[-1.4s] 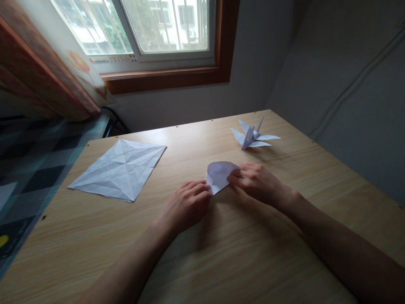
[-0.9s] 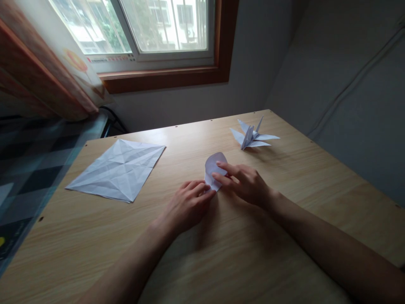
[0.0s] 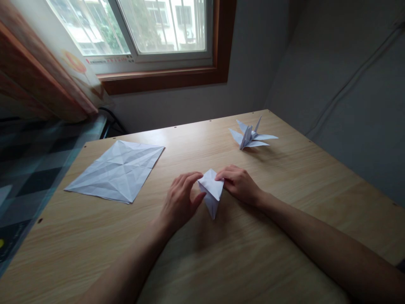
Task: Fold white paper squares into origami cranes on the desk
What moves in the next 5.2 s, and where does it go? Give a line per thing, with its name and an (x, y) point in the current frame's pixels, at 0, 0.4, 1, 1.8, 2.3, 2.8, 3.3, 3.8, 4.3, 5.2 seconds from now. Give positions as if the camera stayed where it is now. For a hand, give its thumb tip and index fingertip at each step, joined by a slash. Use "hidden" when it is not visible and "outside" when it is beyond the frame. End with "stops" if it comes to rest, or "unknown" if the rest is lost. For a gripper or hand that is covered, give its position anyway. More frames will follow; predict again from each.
partly folded white origami paper: (212, 191) (213, 199) (213, 201) (215, 202) (214, 196) (213, 197) (214, 199) (211, 201) (209, 192) (209, 191)
left hand: (204, 192)/(204, 184) (202, 189)/(204, 185) (199, 183)/(200, 196) (214, 216)/(211, 192) (203, 195)/(208, 181) (193, 197)/(207, 189) (201, 201)/(208, 193) (200, 189)/(199, 193) (199, 187)/(200, 182) (197, 185)/(199, 184)
right hand: (222, 180)/(215, 183) (218, 188)/(220, 192) (226, 188)/(219, 192) (217, 238)/(218, 197) (225, 223)/(215, 186) (224, 195)/(216, 187) (222, 187)/(219, 188) (217, 188)/(219, 181) (217, 188)/(214, 170) (223, 187)/(215, 189)

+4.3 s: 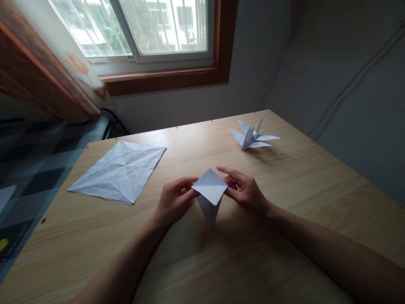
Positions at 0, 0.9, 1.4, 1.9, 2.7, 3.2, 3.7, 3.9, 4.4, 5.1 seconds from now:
left hand: (201, 188)/(201, 183) (198, 186)/(200, 184) (201, 191)/(201, 179) (197, 188)/(198, 187) (205, 200)/(211, 194) (209, 203)/(215, 190) (210, 205)/(214, 197) (210, 205)/(214, 193) (213, 206)/(213, 182) (213, 209)/(210, 181)
right hand: (219, 189)/(215, 171) (225, 188)/(217, 190) (221, 187)/(215, 172) (223, 184)/(219, 182) (217, 206)/(216, 193) (216, 209)/(215, 184) (232, 184)/(224, 175) (227, 190)/(218, 184) (218, 202)/(216, 197) (219, 203)/(220, 206)

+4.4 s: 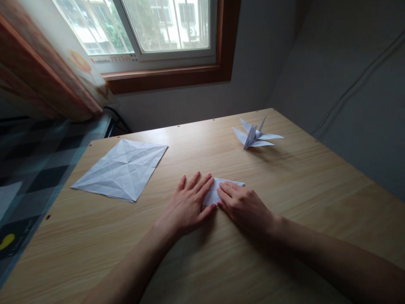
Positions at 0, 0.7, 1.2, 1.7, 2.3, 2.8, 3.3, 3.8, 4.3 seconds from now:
left hand: (214, 205)/(214, 181) (214, 208)/(212, 180) (211, 198)/(207, 200) (206, 195)/(211, 195) (212, 204)/(219, 199) (213, 206)/(220, 200) (211, 205)/(217, 199) (210, 199)/(213, 193) (211, 200)/(215, 187)
right hand: (219, 201)/(217, 196) (221, 202)/(221, 205) (224, 195)/(225, 201) (222, 195)/(219, 197) (222, 189)/(214, 177) (222, 188)/(214, 183) (221, 190)/(217, 192) (218, 200)/(217, 201) (221, 192)/(219, 188)

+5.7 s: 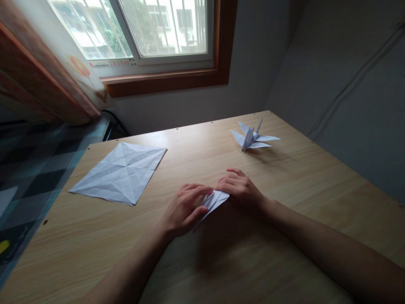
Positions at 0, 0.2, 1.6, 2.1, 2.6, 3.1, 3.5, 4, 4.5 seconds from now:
partly folded white origami paper: (212, 202) (209, 186) (213, 191) (215, 191) (215, 192) (215, 194) (214, 194) (214, 190) (215, 190)
left hand: (209, 209)/(213, 194) (181, 185)/(196, 175) (207, 196)/(211, 186) (206, 197)/(216, 191) (207, 197)/(213, 194) (207, 199)/(214, 195) (209, 200)/(216, 189) (208, 198)/(214, 190) (207, 198)/(215, 195)
right hand: (221, 189)/(215, 193) (227, 181)/(224, 178) (220, 195)/(216, 197) (218, 188)/(213, 181) (219, 186)/(213, 183) (219, 190)/(214, 190) (218, 204)/(216, 198) (219, 196)/(223, 201) (218, 190)/(218, 188)

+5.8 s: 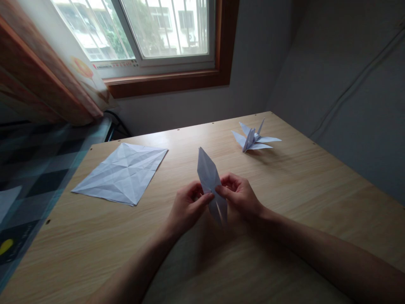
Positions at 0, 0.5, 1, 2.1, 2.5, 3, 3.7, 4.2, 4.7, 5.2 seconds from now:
partly folded white origami paper: (212, 186) (210, 189) (204, 184) (198, 180) (196, 180) (195, 181) (197, 185) (204, 190) (207, 192) (207, 196)
left hand: (214, 194)/(212, 192) (208, 189)/(208, 191) (202, 184)/(190, 176) (198, 184)/(202, 186) (200, 185)/(203, 184) (201, 187)/(200, 183) (201, 186)/(200, 190) (209, 190)/(203, 179) (207, 189)/(201, 185) (207, 188)/(201, 190)
right hand: (215, 188)/(218, 188) (213, 192)/(218, 184) (203, 185)/(208, 183) (207, 196)/(199, 191) (206, 190)/(206, 174) (206, 189)/(200, 186) (203, 188)/(209, 191) (207, 184)/(212, 176) (206, 185)/(206, 182) (207, 185)/(209, 187)

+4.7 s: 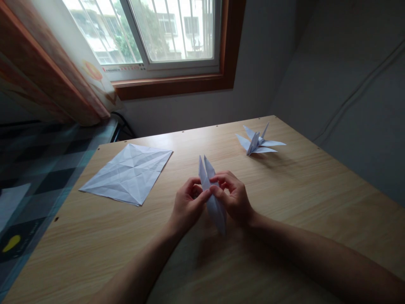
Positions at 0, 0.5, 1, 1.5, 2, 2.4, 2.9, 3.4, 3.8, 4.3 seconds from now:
partly folded white origami paper: (212, 193) (211, 198) (209, 200) (206, 205) (205, 210) (205, 211) (205, 211) (206, 212) stops
left hand: (212, 190)/(206, 187) (212, 190)/(205, 191) (210, 189)/(200, 186) (212, 190)/(208, 184) (214, 195)/(210, 197) (214, 195)/(211, 197) (215, 194)/(213, 196) (215, 193)/(212, 201) (223, 208)/(218, 195) (225, 213)/(219, 196)
right hand: (212, 187)/(211, 184) (212, 187)/(214, 188) (212, 186)/(217, 180) (210, 185)/(216, 179) (212, 181)/(220, 180) (215, 177)/(218, 169) (218, 173)/(220, 170) (218, 186)/(213, 174) (224, 189)/(221, 188) (226, 192)/(222, 188)

